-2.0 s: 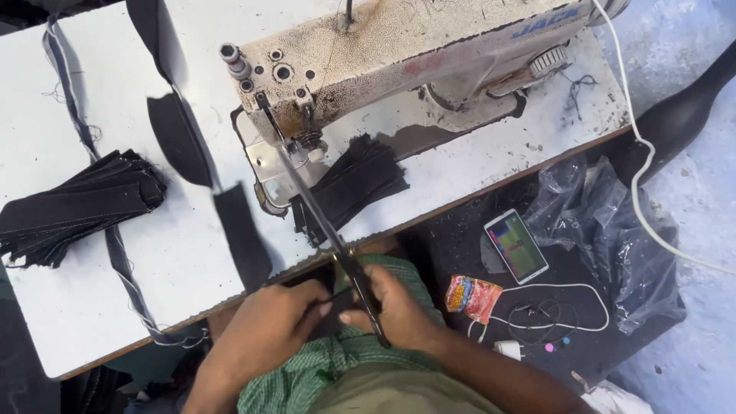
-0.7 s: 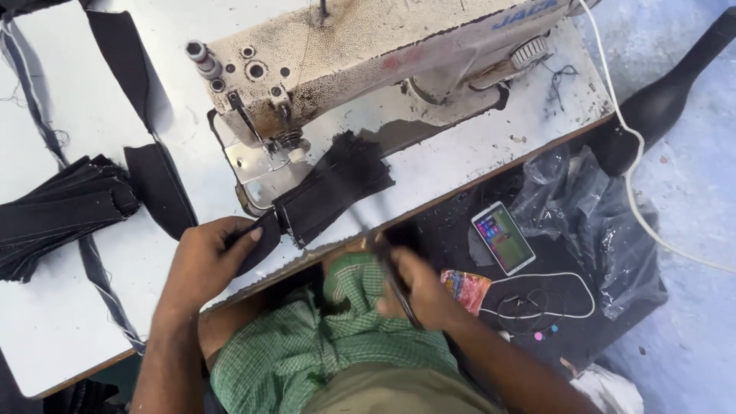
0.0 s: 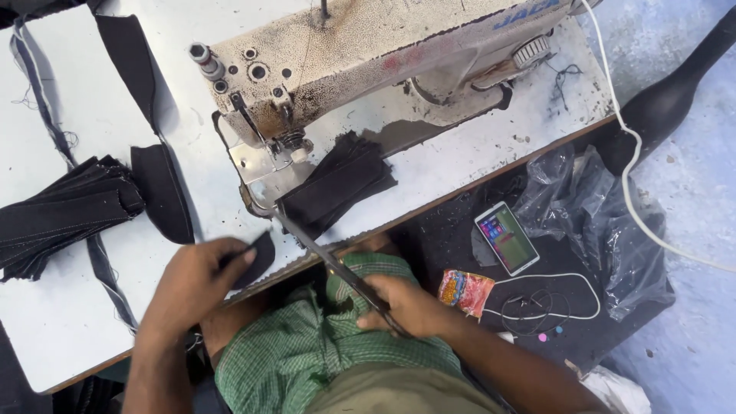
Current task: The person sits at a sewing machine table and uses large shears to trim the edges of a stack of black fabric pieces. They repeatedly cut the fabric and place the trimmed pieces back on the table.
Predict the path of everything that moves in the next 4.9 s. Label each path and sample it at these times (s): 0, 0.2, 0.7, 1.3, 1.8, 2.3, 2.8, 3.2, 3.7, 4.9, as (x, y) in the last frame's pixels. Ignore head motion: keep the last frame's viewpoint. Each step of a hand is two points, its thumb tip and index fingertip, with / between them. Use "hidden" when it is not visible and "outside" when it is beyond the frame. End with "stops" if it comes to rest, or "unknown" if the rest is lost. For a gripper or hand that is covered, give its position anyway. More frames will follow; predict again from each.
large metal shears: (336, 267) (334, 265) (388, 215) (412, 139) (353, 288) (332, 256) (309, 237) (322, 247) (445, 134) (343, 262)
chain of linked black fabric pieces: (163, 195) (182, 226) (160, 213) (196, 182) (197, 179) (194, 178) (212, 179) (211, 193) (185, 163) (192, 155)
left hand: (255, 255)/(249, 255) (290, 312)/(289, 306) (249, 313)/(238, 316) (261, 228)/(256, 225) (261, 233)/(254, 231) (252, 240)/(246, 237) (298, 308)/(309, 281) (248, 306)/(241, 262) (253, 273)/(252, 269) (258, 246)/(257, 241)
right hand: (360, 324)/(356, 295) (350, 329)/(346, 289) (369, 284)/(374, 240) (383, 181)/(411, 155) (388, 350)/(371, 316) (351, 312)/(343, 297) (310, 311)/(313, 266) (328, 314)/(326, 264) (404, 197)/(429, 162) (362, 320)/(357, 300)

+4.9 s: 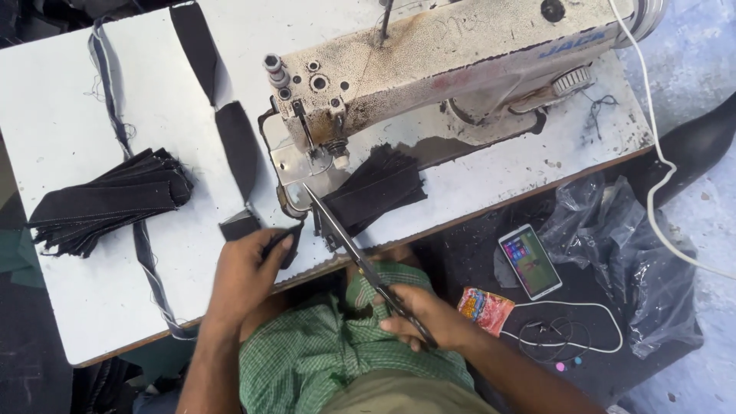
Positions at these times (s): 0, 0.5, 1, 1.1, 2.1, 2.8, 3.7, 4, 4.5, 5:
large metal shears: (366, 267) (335, 244) (455, 201) (487, 163) (381, 287) (373, 277) (377, 208) (383, 200) (377, 200) (429, 193)
chain of linked black fabric pieces: (238, 152) (264, 173) (222, 184) (229, 184) (233, 166) (239, 164) (267, 160) (269, 159) (273, 155) (264, 164)
left hand: (290, 243)/(289, 238) (334, 322)/(336, 281) (270, 326)/(276, 303) (284, 310)/(286, 286) (296, 228)/(293, 223) (300, 232)/(296, 224) (340, 240)/(322, 209) (334, 234)/(329, 223) (347, 231)/(335, 226) (346, 247)/(324, 253)
right hand: (381, 325)/(376, 305) (338, 304)/(343, 265) (421, 265)/(438, 224) (431, 228)/(457, 194) (410, 344)/(393, 319) (407, 326)/(392, 313) (379, 243)/(399, 216) (383, 233)/(407, 205) (377, 231)/(400, 204) (432, 212)/(455, 197)

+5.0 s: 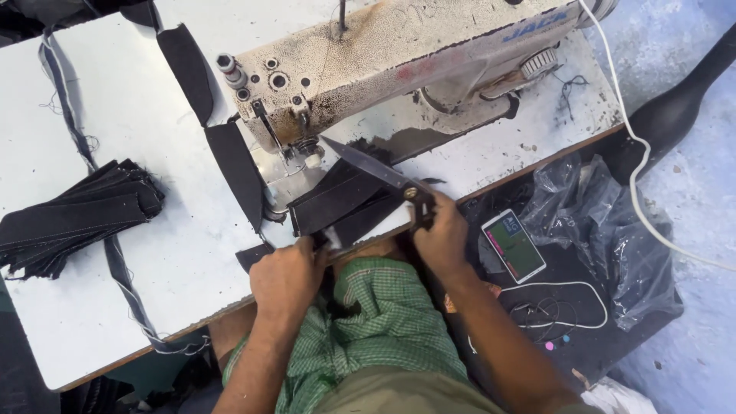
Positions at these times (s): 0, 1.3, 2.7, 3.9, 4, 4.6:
large metal shears: (407, 190) (414, 184) (407, 186) (396, 224) (416, 215) (443, 147)
chain of linked black fabric pieces: (236, 173) (245, 192) (224, 160) (233, 210) (229, 198) (209, 184)
left hand: (327, 250)/(305, 258) (320, 279)/(314, 282) (298, 237)/(278, 216) (329, 308)/(306, 307) (330, 330)/(296, 317) (284, 247)/(276, 248)
right hand: (411, 208)/(433, 192) (387, 237)/(409, 204) (387, 218)/(408, 194) (368, 298)/(376, 255) (377, 281)/(392, 243) (400, 191)/(429, 172)

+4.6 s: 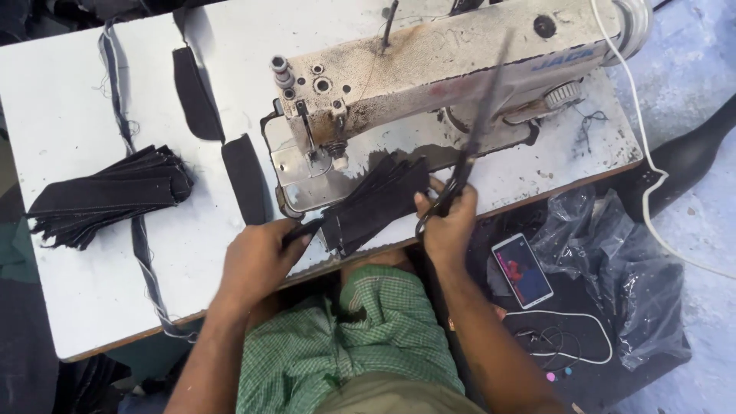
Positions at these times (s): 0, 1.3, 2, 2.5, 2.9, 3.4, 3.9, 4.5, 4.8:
large metal shears: (466, 161) (366, 235) (479, 162) (457, 165) (384, 289) (388, 294) (381, 288) (353, 242) (353, 261)
chain of linked black fabric pieces: (244, 175) (269, 184) (223, 175) (222, 166) (237, 180) (234, 180) (236, 183) (266, 186) (264, 189)
left hand: (309, 241)/(300, 242) (336, 306)/(341, 286) (303, 292)/(305, 281) (302, 239)/(299, 235) (304, 244)/(302, 239) (299, 245)/(296, 239) (299, 249)/(295, 244) (332, 320)/(337, 294) (289, 329)/(312, 263)
right hand: (420, 199)/(449, 184) (351, 302)/(362, 267) (432, 216)/(456, 188) (429, 204)/(458, 185) (432, 348)/(403, 331) (431, 338)/(406, 330) (422, 329)/(401, 328) (344, 310)/(351, 273) (348, 332)/(348, 287)

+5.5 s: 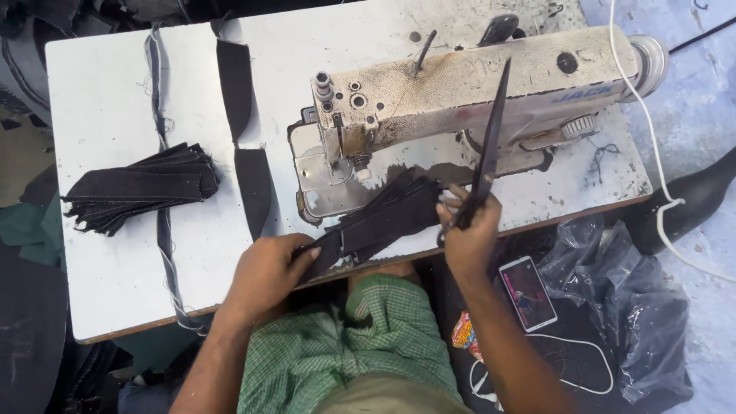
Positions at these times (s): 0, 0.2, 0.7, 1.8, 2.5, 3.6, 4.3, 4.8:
large metal shears: (484, 178) (458, 245) (399, 314) (489, 224) (436, 262) (427, 264) (380, 273) (471, 240)
chain of linked black fabric pieces: (253, 186) (254, 188) (258, 189) (264, 171) (256, 184) (265, 190) (269, 207) (262, 208)
left hand: (316, 251)/(312, 246) (312, 250)/(310, 244) (312, 249)/(309, 245) (313, 321)/(307, 298) (309, 247)/(308, 241) (366, 238)/(357, 218) (354, 303)/(337, 300) (313, 316)/(298, 301)
right hand: (440, 208)/(474, 190) (446, 273)/(452, 255) (451, 349)/(413, 354) (445, 291)/(464, 253) (430, 334)/(430, 291) (438, 306)/(423, 299) (368, 339)/(380, 284) (430, 305)/(448, 260)

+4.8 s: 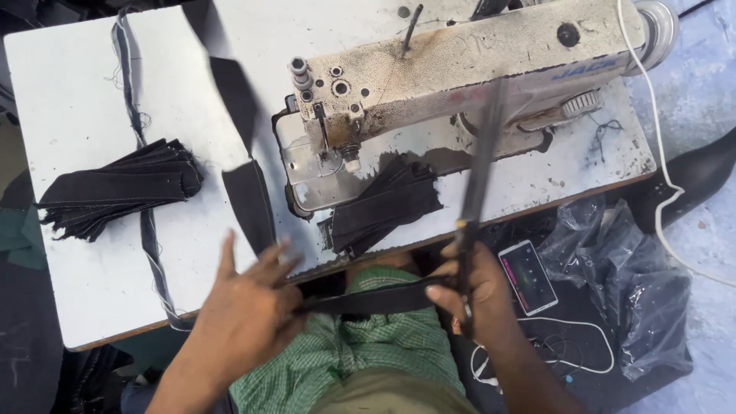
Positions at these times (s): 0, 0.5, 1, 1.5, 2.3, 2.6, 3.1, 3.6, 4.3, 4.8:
large metal shears: (469, 225) (490, 155) (404, 291) (378, 293) (395, 266) (498, 190) (478, 192) (394, 309) (364, 262) (438, 228)
chain of linked black fabric pieces: (247, 201) (234, 157) (236, 156) (235, 157) (253, 191) (226, 165) (228, 176) (229, 177) (264, 188) (249, 195)
left hand: (306, 312)/(290, 297) (300, 249)/(293, 248) (297, 241)/(293, 239) (297, 246)/(291, 240) (294, 316)/(313, 273) (298, 312)/(297, 283) (306, 240)/(305, 234) (307, 236)/(303, 231) (339, 311)/(333, 301) (294, 328)/(273, 325)
right hand: (427, 294)/(445, 247) (438, 189)/(472, 172) (434, 343)/(415, 312) (401, 336)/(383, 326) (373, 337)/(380, 289) (450, 250)/(473, 218) (442, 231)/(468, 215) (433, 363)/(402, 341) (362, 335)/(365, 288) (401, 301)/(415, 255)

